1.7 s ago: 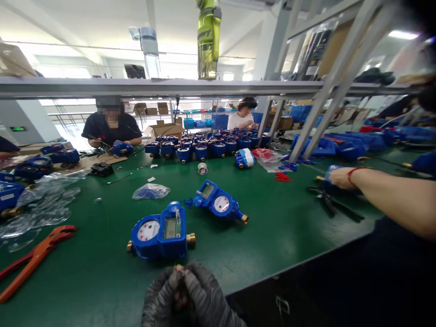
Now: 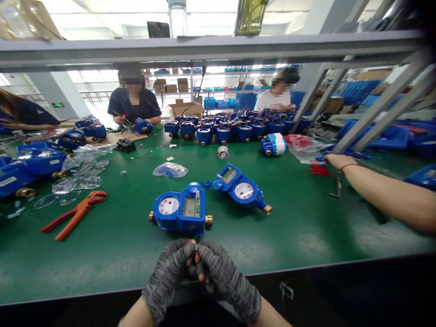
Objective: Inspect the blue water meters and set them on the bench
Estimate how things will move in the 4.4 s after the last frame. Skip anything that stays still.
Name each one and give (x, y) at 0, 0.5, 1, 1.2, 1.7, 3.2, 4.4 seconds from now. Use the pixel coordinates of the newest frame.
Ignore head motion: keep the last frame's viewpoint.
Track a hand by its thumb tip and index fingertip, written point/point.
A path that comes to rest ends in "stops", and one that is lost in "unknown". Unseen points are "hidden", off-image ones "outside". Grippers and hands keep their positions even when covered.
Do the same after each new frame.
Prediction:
blue water meter: (181, 211) (181, 211) (181, 211) (181, 211) (178, 213) (164, 209) (164, 209)
small seal with thin wire: (195, 243) (195, 239) (196, 237) (195, 237) hidden (141, 229) (141, 229)
small seal with thin wire: hidden hidden hidden hidden hidden (183, 269) (215, 224)
left hand: (196, 243)/(196, 256) (195, 238)/(194, 256) (195, 235)/(193, 253) (195, 235)/(191, 253) (164, 240)/(155, 227) (183, 291)/(196, 289) (194, 277)/(196, 266)
right hand: (196, 244)/(195, 260) (197, 241)/(196, 258) (195, 240)/(192, 250) (194, 238)/(188, 250) (197, 224)/(201, 199) (182, 251)/(169, 260) (218, 222)/(221, 230)

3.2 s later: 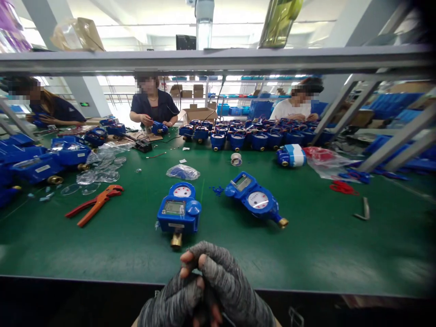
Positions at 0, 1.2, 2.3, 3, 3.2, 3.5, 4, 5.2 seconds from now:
small seal with thin wire: (196, 271) (230, 230) (209, 233) (211, 231) (209, 234) (201, 233) (199, 259) (212, 264)
left hand: (194, 293)/(207, 293) (205, 281)/(206, 270) (199, 274)/(203, 268) (199, 274)/(204, 270) (199, 273)/(204, 271) (195, 259)/(184, 237) (198, 258)/(201, 269) (201, 260)/(197, 258)
right hand: (198, 252)/(184, 259) (233, 229)/(236, 236) (211, 230)/(214, 240) (216, 229)/(218, 237) (212, 231)/(215, 239) (204, 230)/(207, 240) (206, 242)/(202, 237) (210, 272)/(212, 258)

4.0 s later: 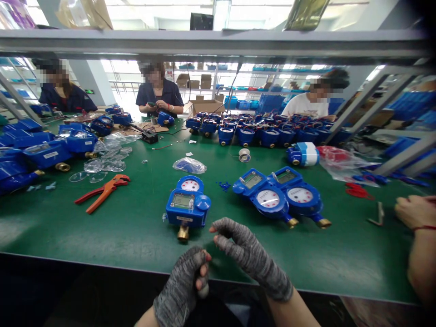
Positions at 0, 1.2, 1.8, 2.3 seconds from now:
small seal with thin wire: (207, 253) (220, 259) stops
left hand: (207, 252)/(208, 262) (210, 255)/(206, 253) (211, 255)/(205, 253) (216, 260)/(212, 260)
right hand: (216, 238)/(211, 232) (219, 266)/(219, 252) stops

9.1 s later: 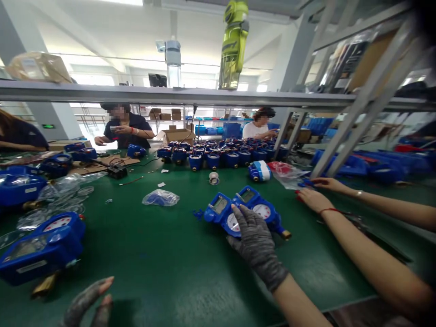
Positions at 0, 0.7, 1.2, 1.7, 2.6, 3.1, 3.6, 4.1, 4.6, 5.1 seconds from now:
blue water meter: (228, 216) (177, 260) (171, 255) (171, 254) (169, 253) (171, 254) (172, 251) (173, 243) stops
right hand: (234, 230)/(235, 207) (200, 252)/(202, 228) (206, 211)/(204, 210) (208, 216)/(207, 217) (188, 244)/(187, 247) (188, 260)/(188, 254) (204, 226)/(200, 224) (204, 211)/(204, 213) (201, 209)/(204, 211) (209, 217)/(208, 219)

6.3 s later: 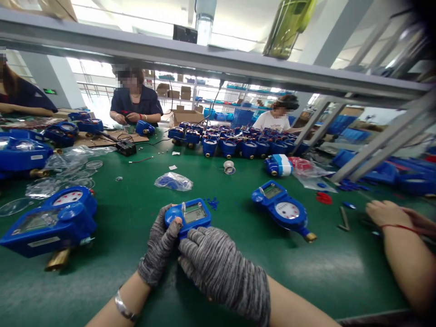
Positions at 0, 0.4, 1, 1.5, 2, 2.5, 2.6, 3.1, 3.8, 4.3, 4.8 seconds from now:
blue water meter: (193, 232) (192, 231) (184, 242) (186, 242) (185, 242) (186, 243) (186, 242) (190, 242) (189, 247) (193, 256) (189, 252)
left hand: (179, 218)/(175, 207) (181, 218)/(175, 207) (173, 212)/(176, 200) (174, 211)/(176, 199) (176, 211)/(178, 200) (177, 212)/(178, 201) (176, 212)/(177, 200) (182, 214)/(179, 202) (185, 267)/(184, 237) (179, 272)/(190, 249) (170, 240)/(169, 226)
right hand: (179, 254)/(180, 251) (179, 258)/(183, 259) (219, 209)/(217, 209) (217, 208)/(215, 210) (208, 217)/(206, 218) (212, 226)/(208, 220) (209, 220)/(205, 220) (206, 220)/(205, 222) (219, 208)/(217, 208) (216, 215)/(218, 212) (228, 213)/(224, 211)

